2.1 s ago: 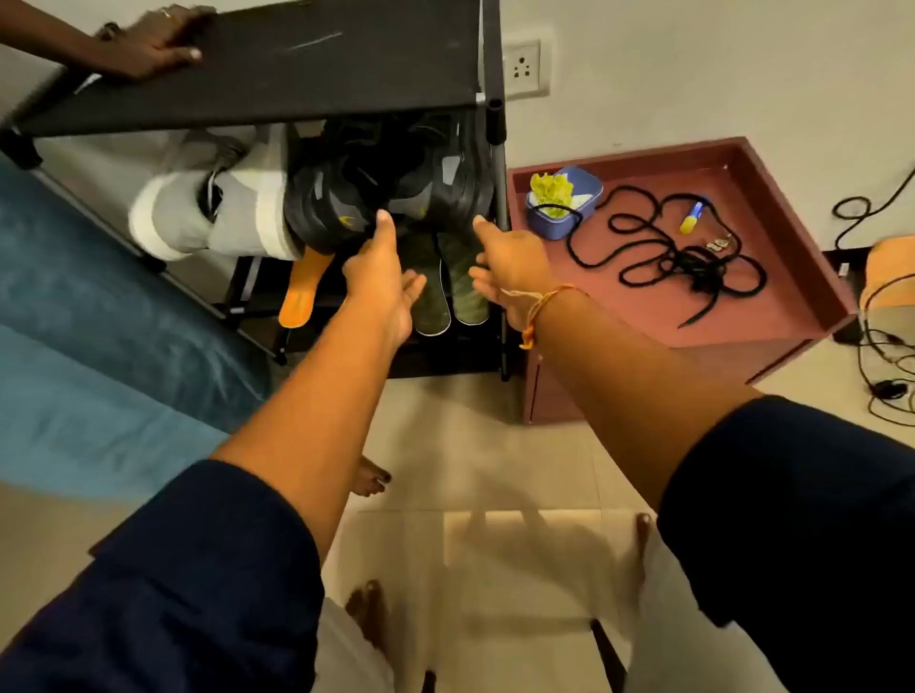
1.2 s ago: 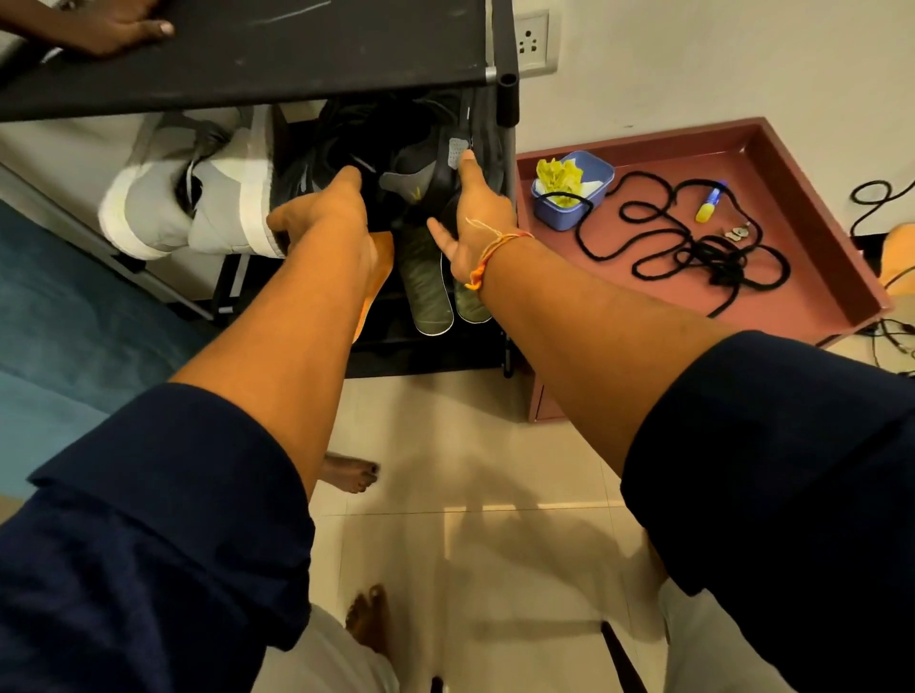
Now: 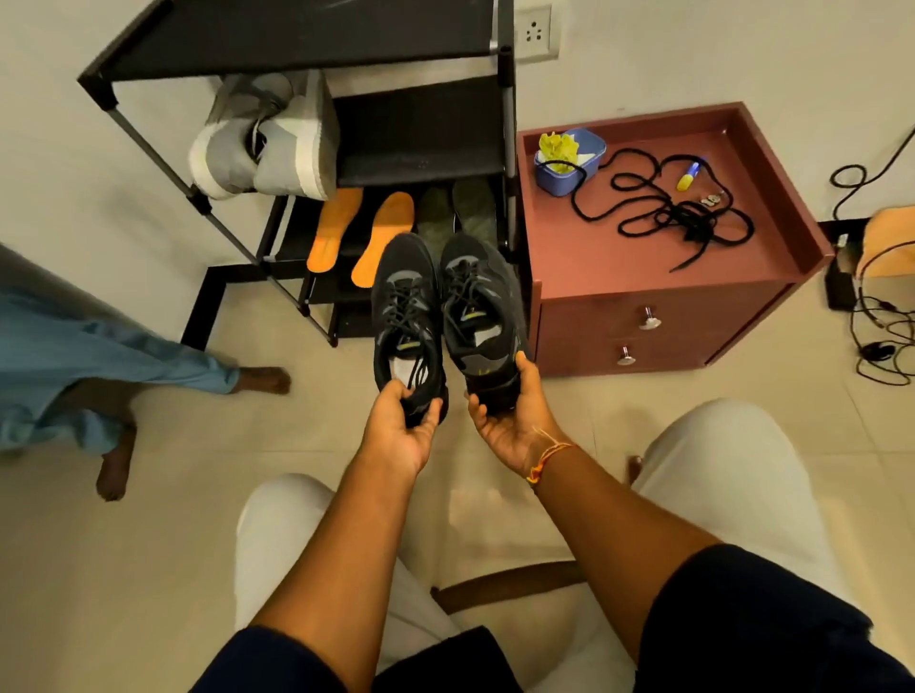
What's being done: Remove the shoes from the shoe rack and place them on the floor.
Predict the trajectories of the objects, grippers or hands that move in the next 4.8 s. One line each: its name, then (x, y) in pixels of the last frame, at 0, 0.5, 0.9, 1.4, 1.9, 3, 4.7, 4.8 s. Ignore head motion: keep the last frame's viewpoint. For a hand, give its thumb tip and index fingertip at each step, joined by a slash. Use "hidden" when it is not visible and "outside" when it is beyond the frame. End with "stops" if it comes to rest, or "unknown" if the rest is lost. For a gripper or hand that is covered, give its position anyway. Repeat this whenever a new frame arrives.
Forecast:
black sneaker: (407, 326) (437, 393) (447, 386) (446, 391) stops
black sneaker: (482, 317) (489, 393) (495, 384) (502, 392) stops
white and grey sneaker: (229, 140) hidden hidden hidden hidden (230, 123) (330, 423) (337, 426)
white and grey sneaker: (296, 139) hidden hidden hidden hidden (289, 135) (390, 410) (389, 412)
left hand: (417, 390)/(420, 387) (438, 434)/(441, 439) (445, 426)/(445, 425) (445, 432)/(444, 433) (420, 410)/(423, 413) (251, 147)/(198, 151) (317, 435)/(327, 433) (320, 438)/(328, 442)
right hand: (512, 352)/(471, 369) (510, 409)/(487, 425) (514, 402)/(493, 418) (527, 418)/(513, 422) (496, 395)/(497, 404) (270, 162)/(312, 130) (400, 419)/(394, 432) (395, 421)/(393, 432)

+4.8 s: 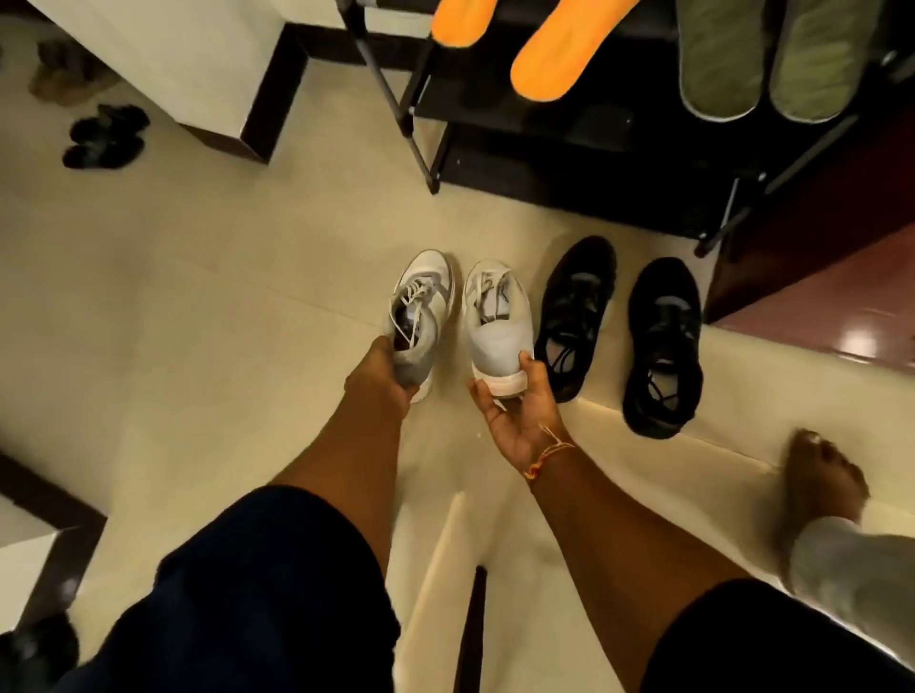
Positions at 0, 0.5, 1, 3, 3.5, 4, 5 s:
dark green insole: (721, 54) (721, 54) (721, 54) hidden hidden (564, 431) (564, 431)
dark green insole: (823, 54) (823, 54) (823, 54) hidden hidden (660, 466) (660, 466)
orange insole: (463, 20) (463, 20) (463, 20) hidden hidden hidden outside
orange insole: (569, 43) (569, 43) (569, 43) hidden hidden hidden outside
left hand: (396, 337)/(404, 342) (408, 350)/(406, 357) (428, 326)/(425, 343) unknown

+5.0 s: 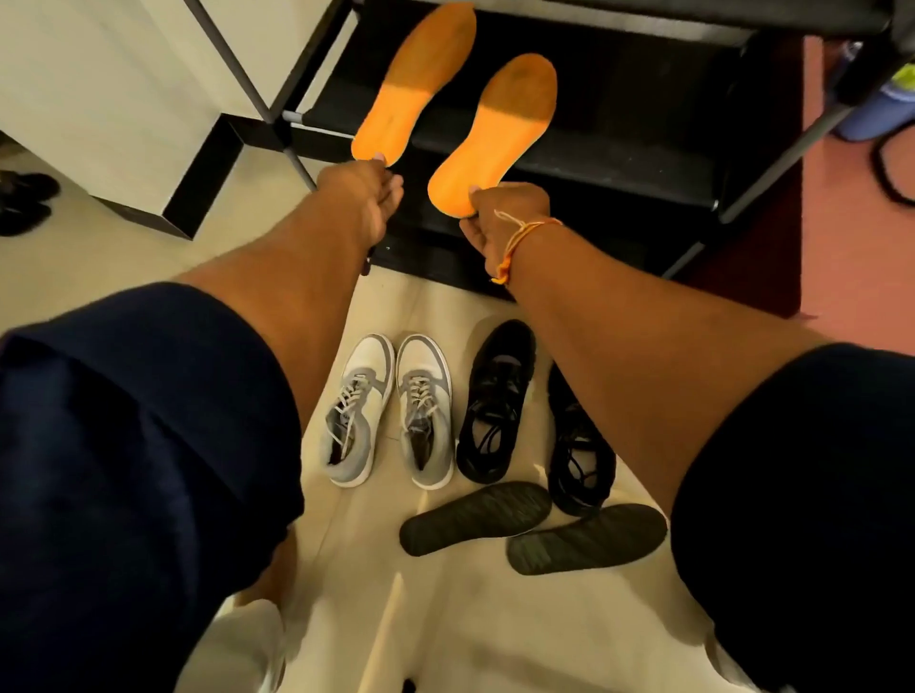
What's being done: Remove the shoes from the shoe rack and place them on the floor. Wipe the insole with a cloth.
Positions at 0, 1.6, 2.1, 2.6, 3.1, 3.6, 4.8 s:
orange insole: (413, 83) hidden (379, 552) (397, 584) stops
orange insole: (495, 134) (447, 566) (449, 549) (475, 586) stops
yellow cloth: hidden hidden hidden hidden outside outside (914, 23)
right hand: (474, 192)/(472, 185) (488, 606)/(489, 591) (503, 581)/(508, 549) (527, 543)/(545, 523) (582, 644)/(628, 568) (783, 678)/(886, 541) (895, 58)/outside

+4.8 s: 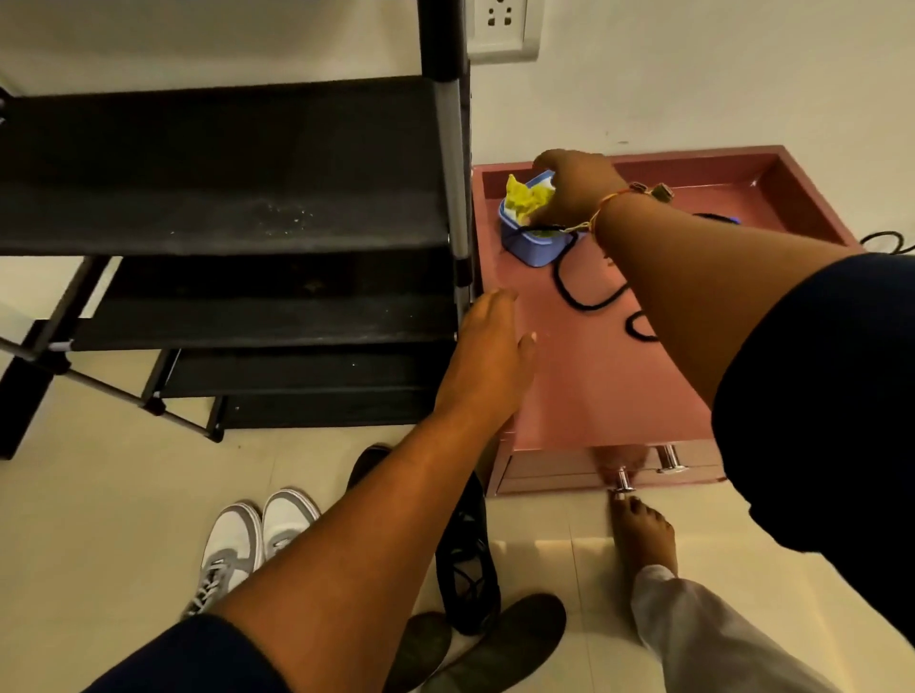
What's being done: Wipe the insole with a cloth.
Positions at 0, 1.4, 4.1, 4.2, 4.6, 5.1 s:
orange insole: outside outside hidden outside (251, 692) (245, 581)
yellow cloth: (526, 197) outside outside outside outside (234, 683)
left hand: (530, 330)/(512, 286) outside unknown
right hand: (528, 218)/(541, 172) outside outside outside outside (273, 653)/(270, 624)

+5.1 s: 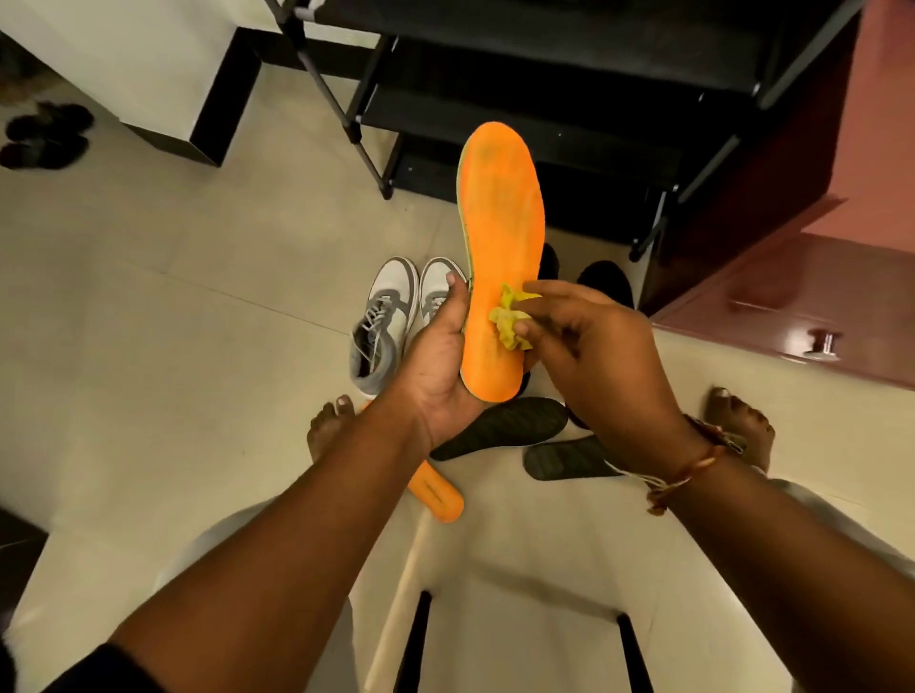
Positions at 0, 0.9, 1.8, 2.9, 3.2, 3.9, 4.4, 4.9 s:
orange insole: (499, 260) (515, 237) (543, 224) (527, 237) (480, 242) (460, 227) (443, 230) (470, 234)
yellow cloth: (512, 319) (495, 339) (518, 308) (504, 329) (472, 363) (480, 351) stops
left hand: (458, 276)/(527, 291) (474, 276)/(541, 292) (497, 289)/(550, 297) (480, 273)/(539, 288) (449, 264)/(520, 283) (434, 260)/(505, 273) (421, 261)/(493, 266) (450, 269)/(524, 283)
right hand: (524, 322)/(517, 302) (514, 351)/(494, 331) (533, 313)/(519, 297) (525, 337)/(505, 310) (494, 365)/(475, 346) (493, 360)/(478, 336) (503, 353)/(488, 329) (509, 343)/(496, 319)

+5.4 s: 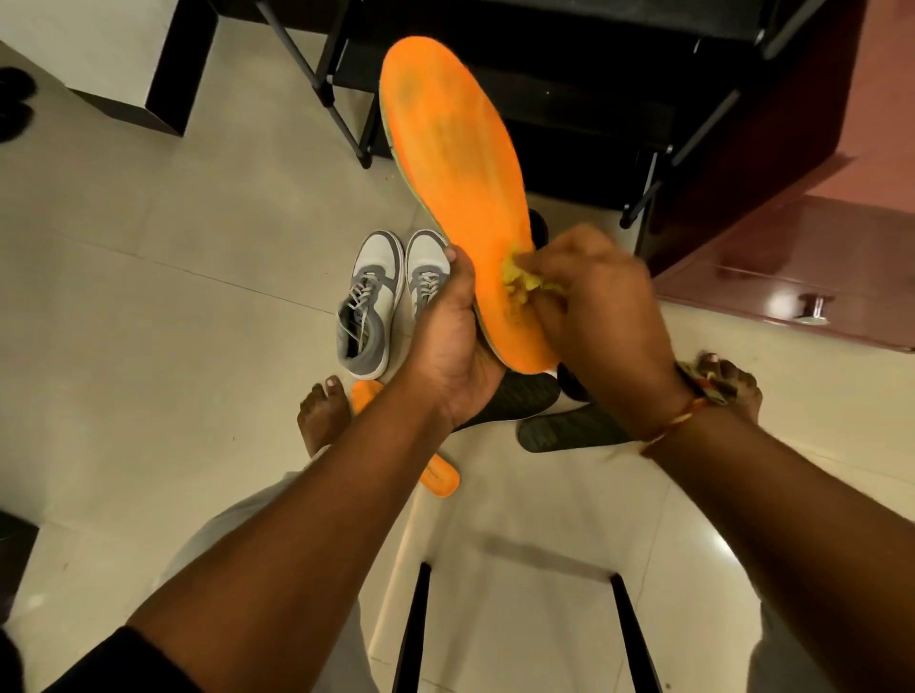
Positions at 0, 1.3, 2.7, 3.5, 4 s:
orange insole: (470, 204) (453, 241) (507, 273) (497, 315) (498, 321)
yellow cloth: (522, 277) (480, 313) (560, 239) (514, 277) (509, 280)
left hand: (455, 252)/(514, 259) (406, 242)/(515, 261) (466, 251)/(543, 268) (444, 244)/(516, 250) (442, 250)/(517, 254)
right hand: (529, 290)/(516, 259) (493, 327)/(476, 299) (587, 219)/(569, 203) (526, 282)/(512, 242) (517, 302)/(506, 263)

